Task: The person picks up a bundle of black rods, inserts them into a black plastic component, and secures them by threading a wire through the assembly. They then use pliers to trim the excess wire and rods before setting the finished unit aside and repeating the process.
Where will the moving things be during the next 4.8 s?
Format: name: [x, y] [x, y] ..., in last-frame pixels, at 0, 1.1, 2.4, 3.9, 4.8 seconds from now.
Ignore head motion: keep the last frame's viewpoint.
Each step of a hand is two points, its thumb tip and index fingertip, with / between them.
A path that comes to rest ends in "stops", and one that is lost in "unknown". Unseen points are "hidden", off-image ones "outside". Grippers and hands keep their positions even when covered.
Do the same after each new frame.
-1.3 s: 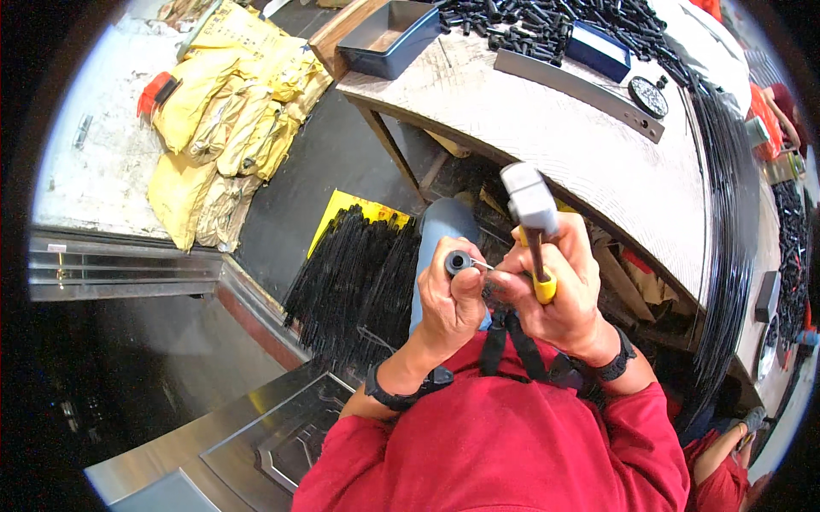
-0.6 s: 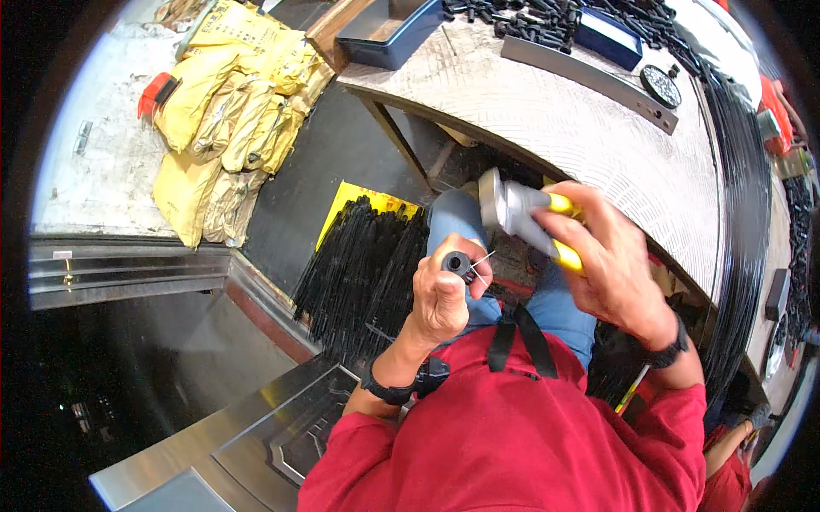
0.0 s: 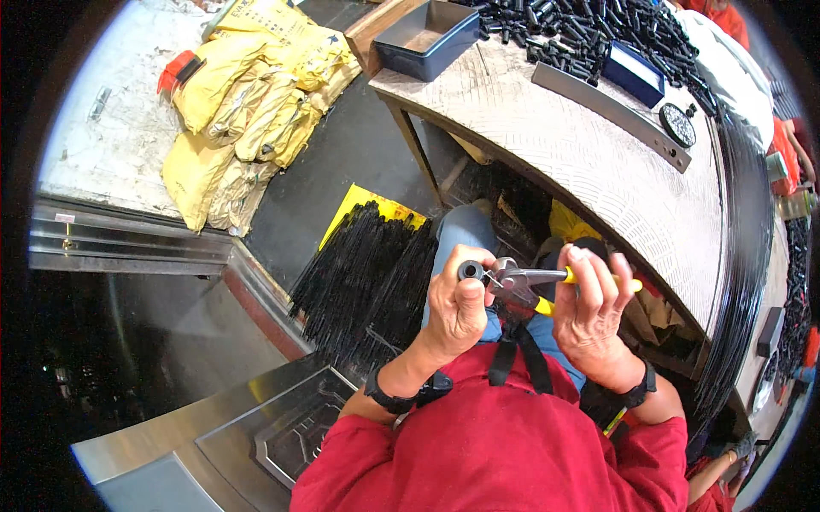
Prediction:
yellow-handled end-cutting pliers: [532, 284] [549, 353] [690, 104] [624, 265] [587, 271]
black rod bundle with plastic hub: [471, 273] [484, 333] [475, 279] [537, 291] [519, 307]
left hand: [474, 288]/[490, 265] [489, 390]/[536, 316] [460, 290]/[500, 263] [533, 294]/[551, 285] [517, 330]/[531, 294]
right hand: [559, 281]/[561, 263] [585, 385]/[558, 371] [687, 126]/[692, 131] [555, 296]/[566, 284] [537, 312]/[541, 302]

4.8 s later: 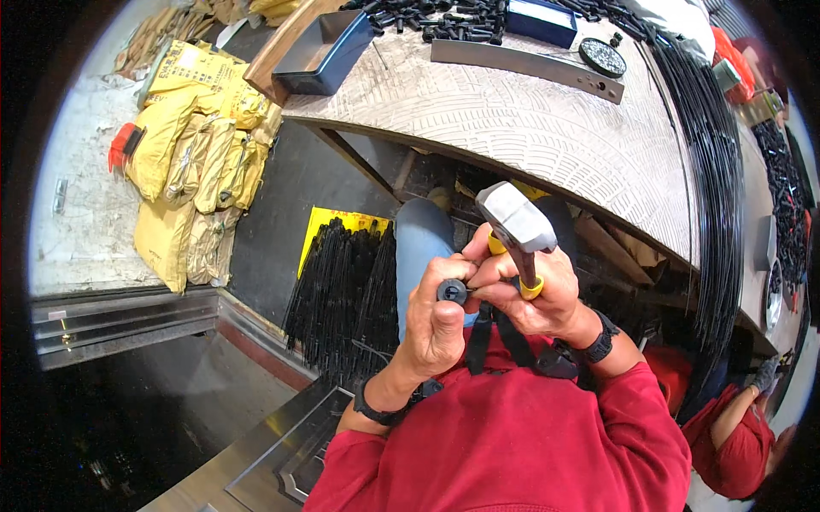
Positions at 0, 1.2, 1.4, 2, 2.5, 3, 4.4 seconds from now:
yellow-handled end-cutting pliers: [519, 237] [473, 238] [540, 234] [499, 268] [505, 259] [496, 257] [506, 271]
black rod bundle with plastic hub: [452, 293] [436, 292] [442, 299] [411, 270] [418, 272] [421, 271] [425, 282]
left hand: [445, 318]/[471, 275] [423, 315]/[459, 268] [434, 315]/[461, 277] [393, 286]/[440, 262] [402, 285]/[449, 258] [406, 286]/[450, 258] [403, 297]/[459, 268]
right hand: [476, 292]/[476, 281] [460, 293]/[462, 280] [462, 301]/[462, 288] [550, 274]/[541, 254] [559, 245]/[536, 210] [549, 242]/[528, 210] [555, 289]/[546, 267]

